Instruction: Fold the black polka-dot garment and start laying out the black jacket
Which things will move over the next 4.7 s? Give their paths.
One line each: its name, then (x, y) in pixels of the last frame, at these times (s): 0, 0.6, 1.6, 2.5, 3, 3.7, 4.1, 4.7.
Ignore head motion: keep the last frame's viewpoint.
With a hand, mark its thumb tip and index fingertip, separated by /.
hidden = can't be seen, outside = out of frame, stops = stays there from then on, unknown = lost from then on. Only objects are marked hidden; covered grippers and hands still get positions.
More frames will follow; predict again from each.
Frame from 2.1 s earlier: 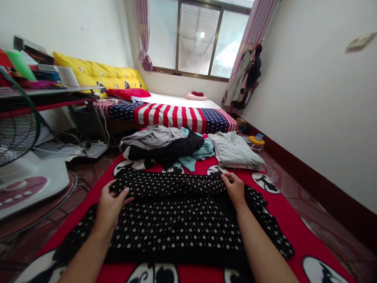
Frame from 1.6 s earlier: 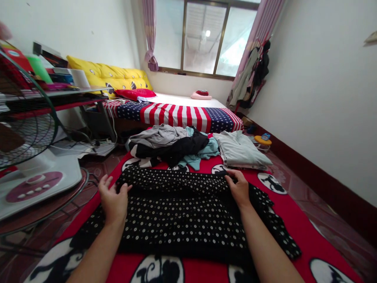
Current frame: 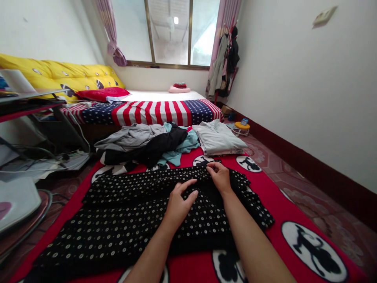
black polka-dot garment: (154, 212) (154, 212) (164, 209) (158, 211) (169, 210) (167, 213) (164, 213) (167, 213)
left hand: (196, 192)/(196, 181) (195, 202)/(196, 197) (182, 170)/(183, 171) (185, 195)/(196, 182) (141, 196)/(157, 179) (136, 197)/(145, 197) (138, 186)/(134, 175) (119, 185)/(115, 177)
right hand: (208, 167)/(207, 166) (209, 170)/(208, 169) (208, 167)/(208, 163) (213, 169)/(211, 167) (207, 172)/(206, 171) (185, 190)/(179, 193) (179, 196)/(174, 189) (181, 193)/(175, 184)

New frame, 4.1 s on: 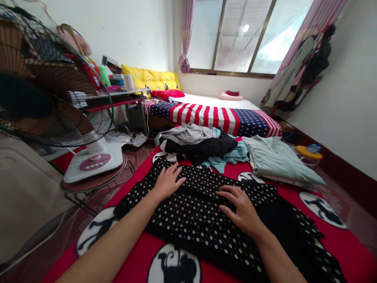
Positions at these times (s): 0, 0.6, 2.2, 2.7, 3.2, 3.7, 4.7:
black polka-dot garment: (200, 212) (202, 214) (225, 209) (262, 235) (263, 234) (257, 234) (266, 239)
left hand: (185, 177)/(183, 167) (171, 171)/(168, 163) (162, 166)/(169, 162) (277, 236)/(274, 213) (278, 245)/(279, 220) (285, 253)/(282, 226) (226, 192)/(232, 188)
right hand: (221, 205)/(217, 195) (223, 202)/(217, 191) (181, 174)/(191, 163) (324, 253)/(373, 258) (327, 259)/(319, 254) (293, 202)/(289, 196) (237, 200)/(249, 197)

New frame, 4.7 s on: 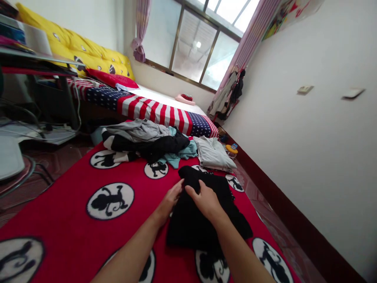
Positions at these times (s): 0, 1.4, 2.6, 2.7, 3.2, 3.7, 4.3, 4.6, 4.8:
black polka-dot garment: (206, 211) (225, 130) (223, 152) stops
black jacket: (156, 147) (156, 147) (156, 147) (156, 147) (156, 147) (156, 147) (160, 146) (165, 155) (159, 172)
left hand: (180, 182)/(184, 179) (189, 187)/(194, 193) (195, 194)/(194, 193) (195, 194)/(194, 193) (194, 194)/(193, 194) (180, 184)/(187, 180) (149, 150)/(151, 148) (150, 169)/(156, 166) (150, 205)/(158, 203)
right hand: (188, 188)/(196, 184) (229, 136)/(227, 138) (196, 180)/(193, 178) (195, 180)/(193, 178) (195, 180)/(193, 179) (194, 179)/(193, 178) stops

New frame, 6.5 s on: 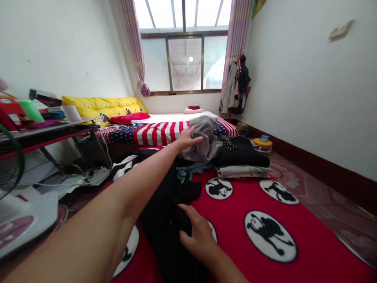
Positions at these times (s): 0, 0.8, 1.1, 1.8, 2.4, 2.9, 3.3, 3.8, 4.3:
black jacket: (168, 216) (149, 233) (146, 240) (151, 262) (150, 266) outside (138, 282) outside (149, 277)
grey garment: (201, 138) (204, 153) stops
left hand: (200, 137)/(195, 125) (109, 264)/(103, 268) unknown
right hand: (184, 234)/(177, 206) (183, 217)/(190, 195) (220, 201)/(221, 191) (181, 231)/(179, 209) (181, 231)/(174, 220) (207, 214)/(205, 208) (203, 216)/(202, 208) (199, 216)/(199, 208) (241, 201)/(244, 196)

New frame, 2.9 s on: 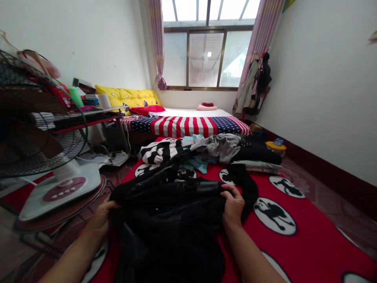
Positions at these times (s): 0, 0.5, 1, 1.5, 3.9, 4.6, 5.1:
black jacket: (174, 224) (175, 224) (177, 223) (185, 218) (176, 210) (177, 214) (158, 229)
right hand: (223, 191)/(221, 187) (220, 192)/(219, 187) (217, 192)/(216, 186) (252, 186)/(255, 183) (213, 194)/(211, 183) (233, 181)/(231, 181) (197, 211)/(194, 191)

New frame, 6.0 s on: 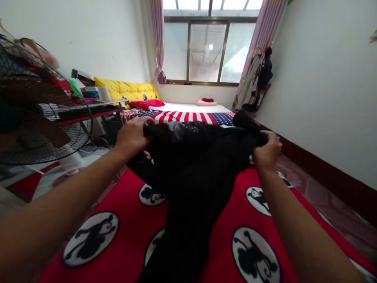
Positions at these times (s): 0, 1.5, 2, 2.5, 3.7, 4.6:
black jacket: (194, 181) (217, 204) (192, 219) (195, 210) (197, 206) (189, 197)
right hand: (254, 146)/(261, 136) (262, 190)/(257, 179) (259, 201)/(257, 199) (246, 189)/(239, 182) (217, 162)/(217, 158) (173, 205)/(170, 191)

